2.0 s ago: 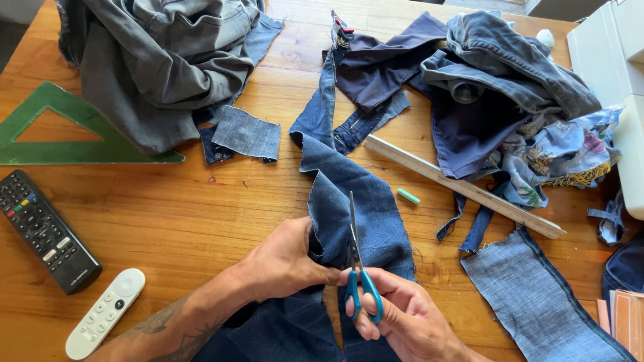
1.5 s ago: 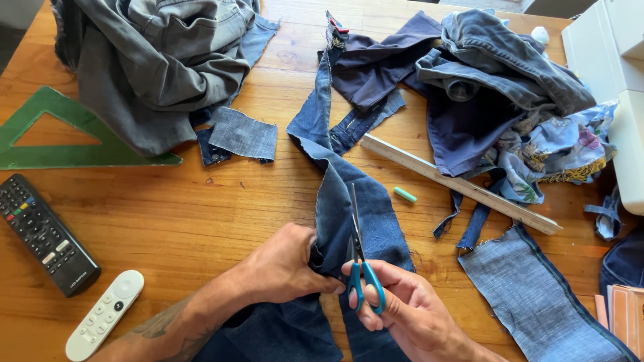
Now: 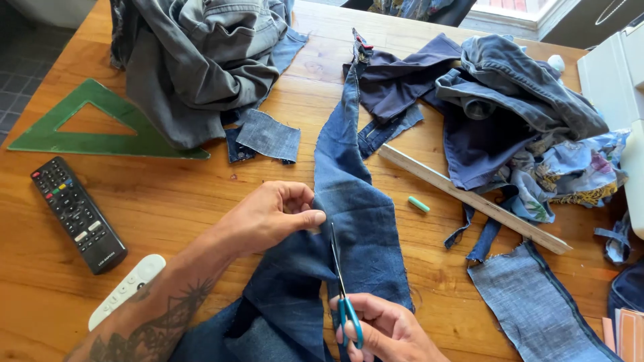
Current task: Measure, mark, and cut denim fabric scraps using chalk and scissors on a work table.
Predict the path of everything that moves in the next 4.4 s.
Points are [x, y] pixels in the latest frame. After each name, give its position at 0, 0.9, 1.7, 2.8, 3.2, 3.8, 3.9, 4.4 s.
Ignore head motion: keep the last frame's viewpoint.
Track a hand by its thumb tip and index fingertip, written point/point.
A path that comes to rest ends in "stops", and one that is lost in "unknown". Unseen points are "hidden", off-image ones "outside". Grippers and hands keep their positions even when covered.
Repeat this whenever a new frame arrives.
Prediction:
teal-handled scissors: [342, 292] [351, 270] [353, 258] [352, 258] [353, 258] [352, 260] [361, 255] [398, 254]
long dark denim strip: [272, 307] [267, 314] [270, 319] [269, 325] [265, 330] [260, 334] [259, 336] [265, 283]
tapered denim strip with hem: [362, 221] [357, 216] [359, 210] [360, 214] [359, 216] [355, 213] [352, 213] [346, 235]
left hand: [325, 218]/[320, 215] [330, 254]/[337, 229] [342, 255]/[332, 260] [331, 278]/[301, 269] [325, 285]/[303, 273] [315, 304]/[300, 282] [309, 301]/[300, 282] [229, 164]/[205, 161]
right hand: [346, 326]/[331, 305] [359, 302]/[341, 289] [360, 287]/[344, 278] [368, 288]/[345, 271] [365, 289]/[344, 271] [363, 294]/[346, 270] [366, 290]/[351, 265] [395, 299]/[387, 259]

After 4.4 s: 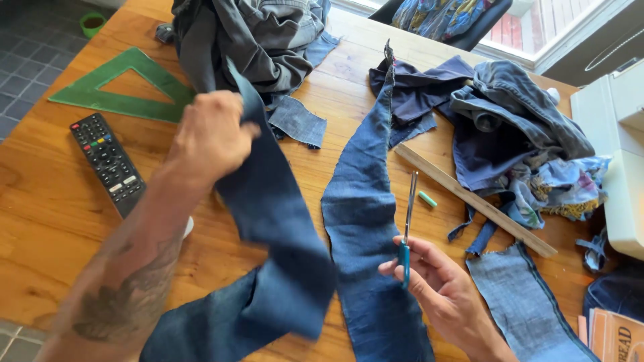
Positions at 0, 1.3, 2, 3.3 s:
teal-handled scissors: [406, 236] [445, 204] [528, 159] [393, 305]
long dark denim strip: [287, 246] [253, 281] stops
tapered denim strip with hem: [360, 216] [359, 296] [375, 292] [367, 194]
left hand: [261, 139]/[240, 133] [395, 238]/[407, 224] [311, 306]/[319, 287] [353, 179]/[360, 153]
right hand: [402, 275]/[395, 241] [418, 246]/[420, 205] [496, 192]/[511, 155] [391, 338]/[382, 299]

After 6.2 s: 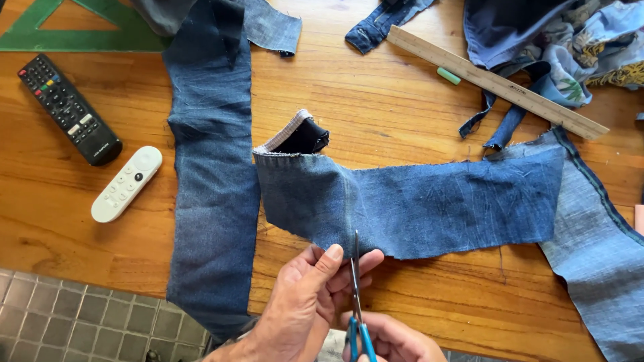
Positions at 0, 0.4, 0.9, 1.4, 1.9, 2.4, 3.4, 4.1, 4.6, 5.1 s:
teal-handled scissors: hidden [358, 295] [353, 299] [350, 293] [351, 288] [351, 279] hidden hidden [348, 286] [353, 289]
tapered denim strip with hem: [402, 206] [402, 211] [400, 213] [401, 217] [400, 221] [403, 223] [397, 220] [407, 219] [397, 230] [398, 235]
left hand: [337, 250]/[342, 254] [340, 254]/[348, 252] [336, 258]/[342, 257] [337, 267]/[348, 263] [335, 277]/[346, 277] [330, 284]/[344, 279] [297, 228]/[286, 210] [315, 244]/[353, 215] [306, 251]/[353, 224] [308, 255]/[356, 226]

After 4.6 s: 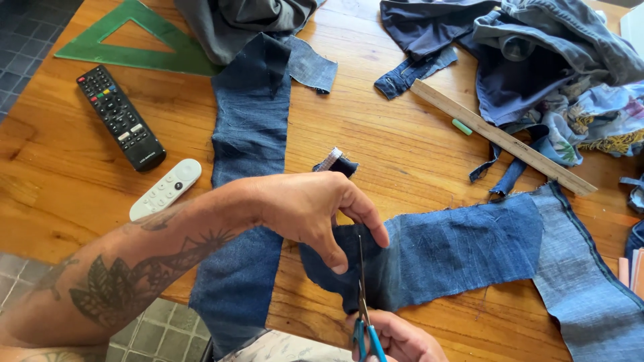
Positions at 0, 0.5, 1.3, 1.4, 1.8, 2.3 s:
teal-handled scissors: [363, 307] [367, 310] [366, 299] [366, 303] [368, 299] [371, 292]
left hand: [342, 268]/[382, 247] [343, 271]/[386, 250] [345, 281]/[389, 255] [344, 280]/[387, 255] [345, 287]/[388, 252] [352, 290]/[392, 255]
right hand: [367, 357]/[349, 320] outside/[353, 327] [382, 349]/[356, 313] [412, 351]/[358, 314] [384, 350]/[356, 312] [374, 346]/[355, 302]

